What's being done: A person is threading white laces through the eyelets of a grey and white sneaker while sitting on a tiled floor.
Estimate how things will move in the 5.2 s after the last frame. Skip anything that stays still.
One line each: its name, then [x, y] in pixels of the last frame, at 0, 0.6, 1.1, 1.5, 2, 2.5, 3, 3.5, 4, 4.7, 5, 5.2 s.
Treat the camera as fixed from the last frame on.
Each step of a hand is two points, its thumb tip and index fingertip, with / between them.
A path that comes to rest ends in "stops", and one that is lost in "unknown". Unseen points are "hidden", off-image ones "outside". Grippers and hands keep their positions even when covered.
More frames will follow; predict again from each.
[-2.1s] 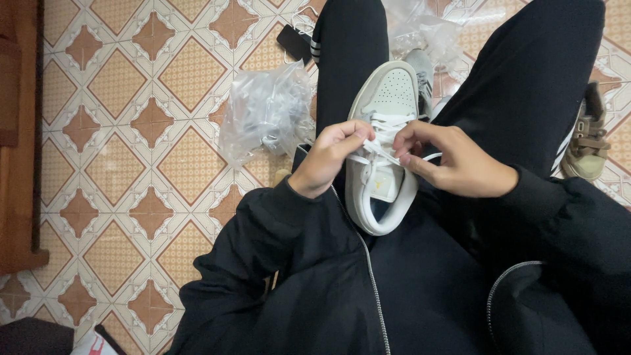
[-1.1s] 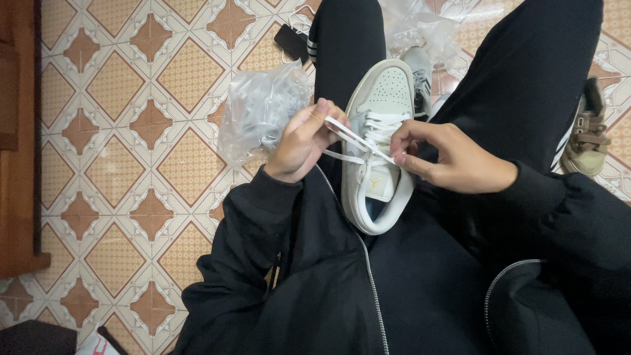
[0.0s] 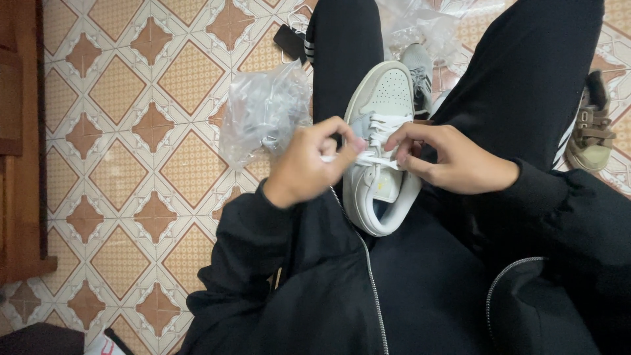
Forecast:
white shoelace: [375, 150] [357, 144] [360, 145] [360, 145] [362, 144] [363, 147] [363, 144] [360, 144] [351, 149] [384, 151] [381, 153] [379, 149]
left hand: [358, 143]/[349, 142] [262, 83]/[280, 101] [280, 89]/[297, 105] [280, 93]/[295, 109] [283, 93]/[297, 108] [289, 97]/[301, 112] [288, 97]/[297, 114] [277, 99]/[289, 116] [225, 100]/[243, 115] [364, 177]/[369, 149] [361, 177]/[371, 154] [366, 172]/[368, 153]
right hand: [405, 161]/[390, 153] [400, 160]/[387, 154] [424, 166]/[393, 147] [432, 171]/[390, 155] [422, 171]/[391, 163] [434, 173]/[406, 171] [444, 172]/[413, 169] [445, 171]/[409, 165] [432, 174]/[409, 163] [420, 162]/[421, 151] [396, 164]/[401, 166] [380, 173]/[394, 172]

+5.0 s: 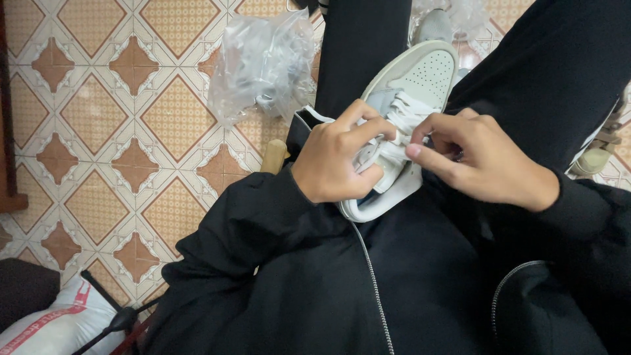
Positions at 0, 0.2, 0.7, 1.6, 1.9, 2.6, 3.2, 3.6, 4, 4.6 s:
grey and white sneaker: [398, 128] [395, 128] [389, 132] [390, 140] [389, 143] [391, 138] [393, 135] [403, 137] stops
white shoelace: [397, 138] [395, 133] [402, 157] [388, 145] [404, 172] [400, 153] [417, 156] [412, 149] [406, 144] [409, 143]
left hand: [374, 163]/[389, 139] [379, 159]/[386, 139] [353, 140]/[360, 131] [358, 147]/[382, 128] [353, 145]/[375, 123] [370, 151]/[384, 127] [355, 134]/[359, 110] [378, 147]/[386, 122] [388, 148]/[393, 117] [391, 153]/[405, 129]
right hand: [413, 153]/[417, 155] [394, 161]/[407, 160] [468, 220]/[488, 227] [397, 187]/[408, 188] [460, 276]/[480, 275] [381, 161]/[385, 160] [467, 228]/[485, 229] [422, 161]/[422, 148] [414, 157]/[421, 148] [418, 156]/[427, 153]

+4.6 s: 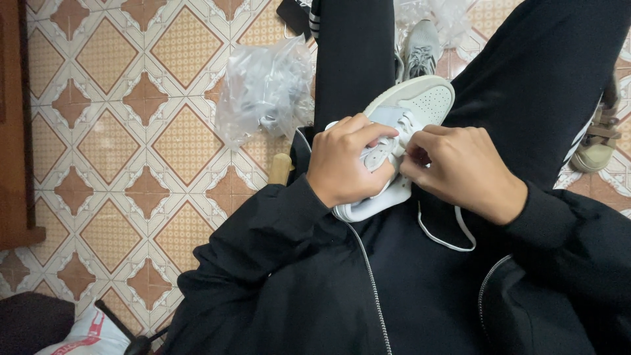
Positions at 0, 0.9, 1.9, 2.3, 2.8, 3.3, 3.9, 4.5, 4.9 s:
grey and white sneaker: [392, 146] [397, 139] [398, 145] [401, 144] [401, 143] [403, 144] [405, 141] [398, 140] [407, 140]
white shoelace: [400, 150] [411, 143] [409, 149] [418, 158] [413, 152] [419, 160] [415, 157] [408, 153] [414, 157]
left hand: [383, 160]/[394, 137] [397, 197]/[394, 192] [391, 199]/[392, 187] [388, 204]/[396, 187] [392, 201]/[395, 185] [391, 207]/[398, 188] [395, 195]/[399, 180] [400, 191]/[396, 180] [394, 188]/[382, 182]
right hand: [409, 161]/[418, 158] [428, 157]/[438, 153] [427, 175]/[415, 158] [445, 138]/[436, 127] [426, 174]/[411, 160] [449, 124]/[443, 119] [436, 159]/[438, 155] [421, 161]/[425, 165] [425, 170]/[439, 179]

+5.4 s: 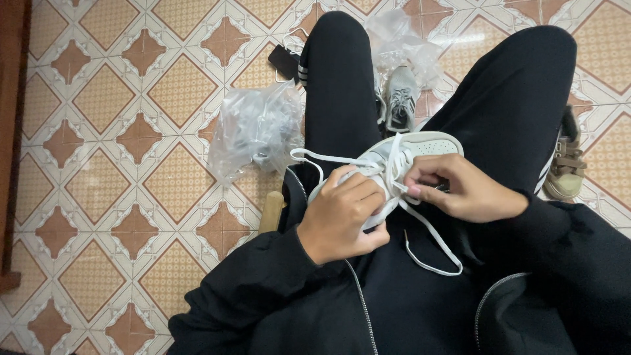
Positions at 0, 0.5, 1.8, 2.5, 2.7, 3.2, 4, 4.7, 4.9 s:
white shoelace: [398, 183] [403, 189] [396, 185] [419, 206] [419, 205] [401, 189] [402, 191] stops
left hand: [384, 217]/[372, 215] [382, 220]/[378, 211] [392, 212]/[377, 216] [381, 208]/[370, 204] [383, 205]/[371, 204] [392, 206]/[374, 209] [395, 214]/[385, 206] [386, 210]/[386, 193] [384, 208]/[385, 187]
right hand: [410, 194]/[410, 201] [414, 206]/[429, 210] [400, 194]/[407, 190] [572, 344]/[589, 338] outside/[574, 341] [405, 197]/[411, 184] [408, 191]/[419, 206] [393, 176]/[412, 199] [396, 177]/[416, 203]

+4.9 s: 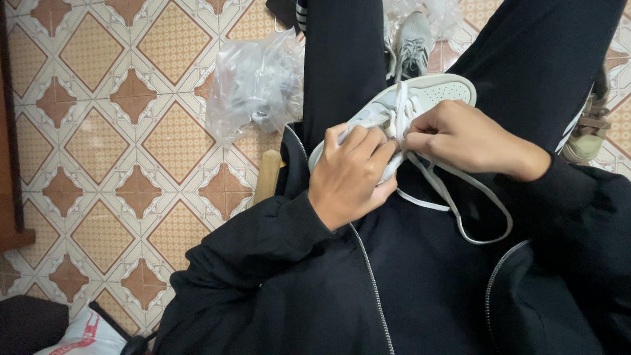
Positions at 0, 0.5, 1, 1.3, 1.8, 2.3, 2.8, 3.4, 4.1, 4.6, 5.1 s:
grey and white sneaker: [392, 126] [392, 125] [399, 115] [392, 129] [391, 135] [407, 136] [410, 133] [408, 135] [415, 145] stops
white shoelace: [410, 152] [407, 151] [402, 145] [402, 152] [413, 169] [432, 154] [437, 161] [430, 160] [435, 161] [431, 162] [428, 160]
left hand: [392, 166]/[394, 142] [399, 171]/[375, 123] [369, 151]/[367, 122] [370, 157]/[373, 129] [375, 160]/[378, 142] [383, 167]/[402, 138] [384, 169]/[395, 142] [387, 169]/[397, 139] [393, 182]/[413, 147] [394, 179]/[409, 141] [396, 177]/[408, 140]
right hand: [406, 131]/[426, 161] [407, 141]/[411, 151] [411, 139]/[418, 142] [403, 130]/[413, 119] [396, 134]/[395, 127] [459, 60]/[465, 63] [440, 121]/[426, 73] [438, 160]/[434, 72] [492, 38]/outside [465, 100]/[463, 44] [434, 155]/[438, 100]

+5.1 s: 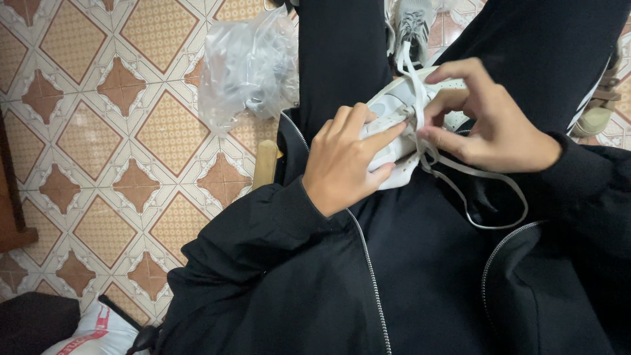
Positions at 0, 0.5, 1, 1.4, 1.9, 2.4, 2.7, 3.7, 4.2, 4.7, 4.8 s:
white shoelace: [424, 144] [430, 137] [426, 147] [418, 110] [415, 92] [419, 103] [423, 127] [432, 132] [446, 129] [437, 134] [436, 132]
left hand: [391, 162]/[402, 123] [387, 163]/[405, 124] [389, 162]/[400, 123] [388, 157]/[397, 117] [393, 158]/[397, 119] [394, 161]/[396, 129] [396, 162]/[396, 130] [379, 158]/[405, 123] [379, 157]/[405, 128] [379, 161]/[403, 129] [382, 161]/[401, 126]
right hand: [430, 137]/[433, 78] [548, 22]/[558, 4] [413, 120]/[427, 113] [410, 122]/[416, 110] [402, 112]/[411, 108] [422, 101]/[421, 100] [413, 119]/[416, 81] [573, 37]/outside [618, 18]/outside unknown

